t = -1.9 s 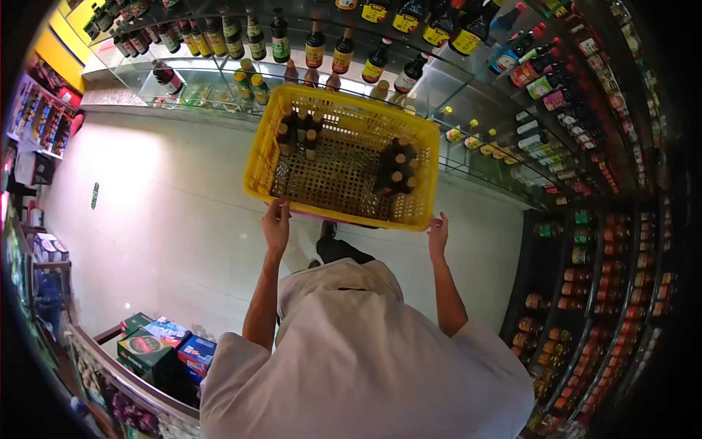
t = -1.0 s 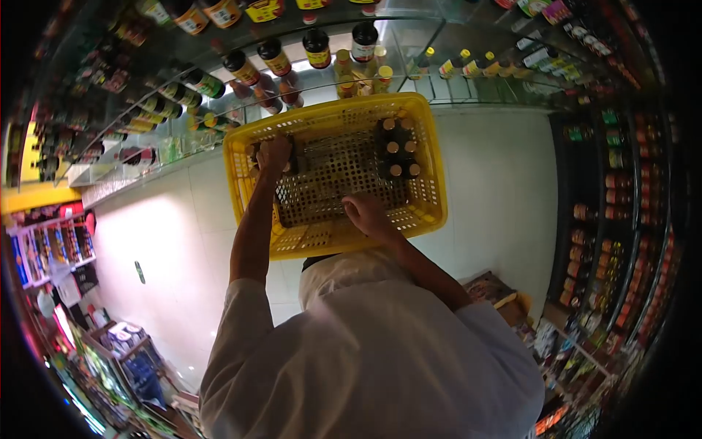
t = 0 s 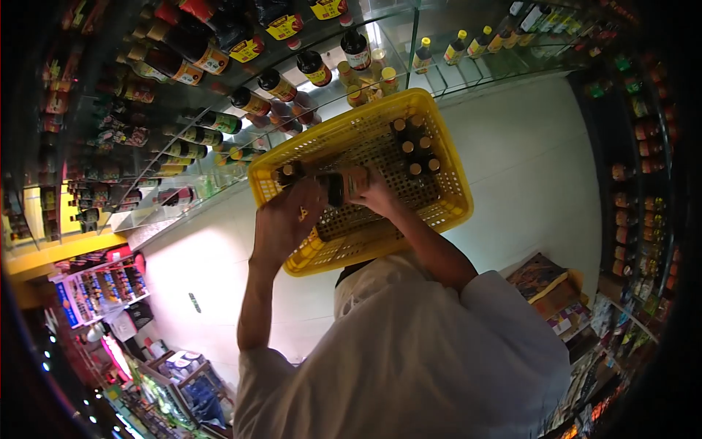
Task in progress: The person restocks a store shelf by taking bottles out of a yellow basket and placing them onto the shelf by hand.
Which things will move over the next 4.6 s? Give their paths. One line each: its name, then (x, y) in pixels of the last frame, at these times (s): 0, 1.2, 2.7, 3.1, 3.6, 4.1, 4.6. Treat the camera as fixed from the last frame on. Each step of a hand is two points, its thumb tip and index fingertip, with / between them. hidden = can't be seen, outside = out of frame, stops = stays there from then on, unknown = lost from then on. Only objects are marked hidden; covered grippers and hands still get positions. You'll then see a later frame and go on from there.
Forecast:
dark vinegar bottle with orange label and gold cap: (341, 187) (370, 292) (549, 143) (551, 103) (540, 76) (524, 50) (502, 17)
left hand: (322, 201)/(316, 194) (385, 327)/(357, 303) (582, 159)/(576, 146) (561, 114)/(556, 104) (554, 68)/(544, 61) (521, 37)/(525, 42) (501, 4)/(507, 10)
right hand: (368, 166)/(353, 174) (402, 278)/(391, 300) (592, 147)/(578, 143) (593, 89)/(590, 74) (576, 58)/(575, 46) (568, 58)/(568, 52) (536, 34)/(530, 21)

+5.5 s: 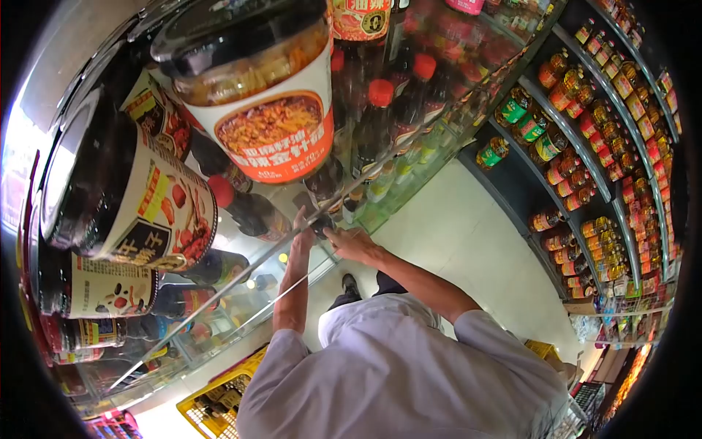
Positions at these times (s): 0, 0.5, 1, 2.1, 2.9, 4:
dark vinegar bottle with orange label and gold cap: (315, 216) (301, 213) (285, 209) (288, 210) (293, 189) (289, 188)
left hand: (318, 220)/(314, 203) (307, 223)/(293, 213) (302, 214)/(290, 192) (302, 191)/(288, 169) (292, 196)/(275, 177) (369, 362)/(365, 356)
right hand: (334, 245)/(332, 236) (316, 222)/(317, 209) (314, 217)/(315, 199) (379, 258)/(379, 258) (403, 272)/(403, 272) (448, 345)/(443, 344)

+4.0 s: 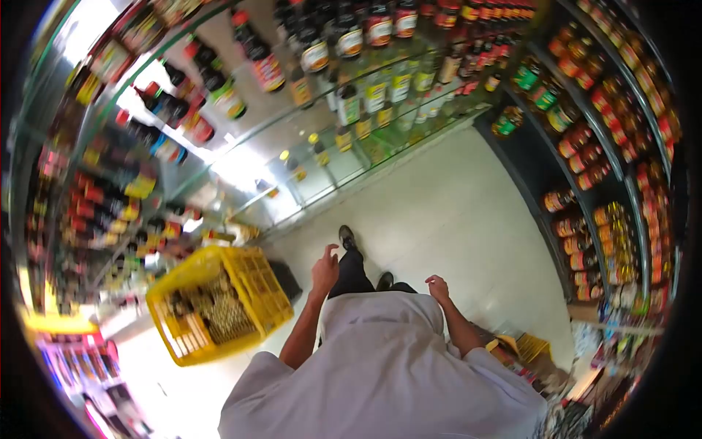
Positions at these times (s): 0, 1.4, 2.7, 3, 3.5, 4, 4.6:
dark vinegar bottle with orange label and gold cap: hidden (225, 312) (198, 339) (161, 361) (207, 393) (317, 403) (331, 349)
left hand: (335, 256)/(333, 249) (220, 352)/(220, 350) (202, 333)/(198, 325) (166, 372)/(151, 353) (234, 398)/(231, 371) (315, 403)/(330, 385) (312, 348)/(342, 336)
right hand: (430, 282)/(426, 280) (260, 337)/(257, 324) (216, 342)/(209, 329) (179, 365)/(177, 343) (199, 409)/(203, 380) (327, 405)/(336, 383) (334, 306)/(348, 305)

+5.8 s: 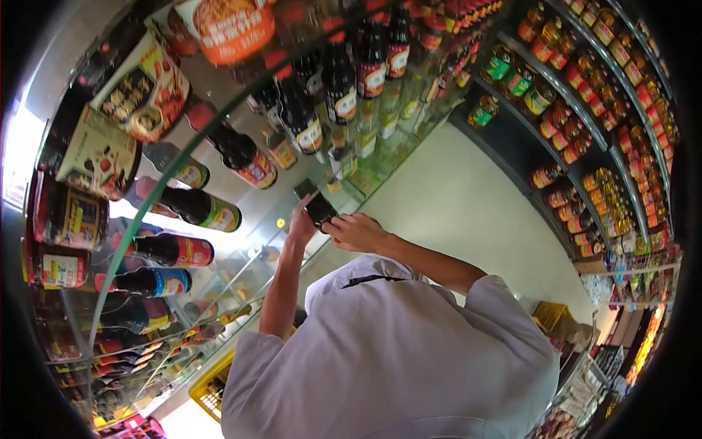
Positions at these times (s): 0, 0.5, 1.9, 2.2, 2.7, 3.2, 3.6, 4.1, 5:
dark vinegar bottle with orange label and gold cap: (317, 206) (316, 187) (297, 172) (296, 165) (295, 167) (296, 166) (293, 162) (298, 166) (298, 166)
left hand: (307, 195)/(320, 196) (307, 178)/(321, 178) (307, 175)/(289, 159) (303, 166)/(287, 151) (298, 167)/(287, 158) (300, 170)/(283, 153) (288, 177)/(278, 175) (277, 250)/(278, 262) (330, 373)/(328, 369)
right hand: (335, 236)/(332, 229) (333, 204)/(325, 195) (303, 165)/(300, 151) (322, 178)/(317, 161) (346, 195)/(343, 179) (320, 178)/(318, 191) (323, 176)/(324, 192) (324, 174)/(322, 189) (403, 295)/(399, 293)

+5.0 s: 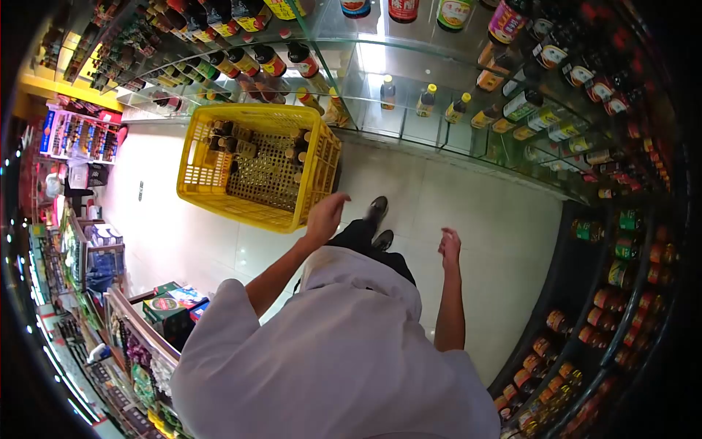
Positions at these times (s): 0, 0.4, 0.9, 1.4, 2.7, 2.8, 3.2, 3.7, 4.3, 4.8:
dark vinegar bottle with orange label and gold cap: (301, 159) (301, 159) (301, 159) (294, 179) (311, 306) (343, 312) (417, 328) (469, 236) (500, 122) (496, 116)
left hand: (343, 203)/(346, 198) (322, 201)/(321, 189) (289, 188)/(287, 174) (299, 185)/(297, 174) (323, 245)/(344, 259) (354, 263)/(374, 272) (404, 263)/(413, 287) (459, 198)/(463, 217) (490, 108)/(492, 123) (487, 106)/(488, 122)
right hand: (443, 232)/(442, 228) (442, 243)/(443, 236) (356, 227)/(354, 228) (303, 216)/(302, 216) (289, 361)/(318, 294) (330, 333)/(343, 306) (392, 345)/(409, 343) (436, 263)/(457, 256) (497, 146)/(507, 135) (497, 134)/(503, 124)

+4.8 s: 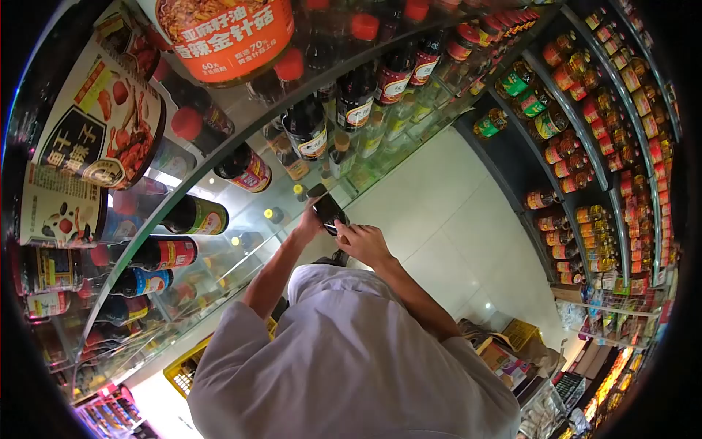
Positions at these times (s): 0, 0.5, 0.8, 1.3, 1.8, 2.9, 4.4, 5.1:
dark vinegar bottle with orange label and gold cap: (328, 211) (322, 198) (316, 188) (311, 184) (306, 185) (298, 169) (298, 170) (306, 181)
left hand: (316, 195)/(330, 202) (309, 200)/(316, 203) (322, 203)/(306, 189) (319, 200)/(309, 193) (320, 200)/(308, 192) (300, 179)/(288, 166) (293, 177)/(290, 170) (317, 203)/(301, 190)
right hand: (342, 237)/(339, 221) (328, 210)/(329, 194) (312, 188)/(315, 169) (303, 183)/(311, 170) (302, 185)/(310, 169) (305, 185)/(309, 167) (305, 186)/(308, 161) (303, 182)/(308, 161)

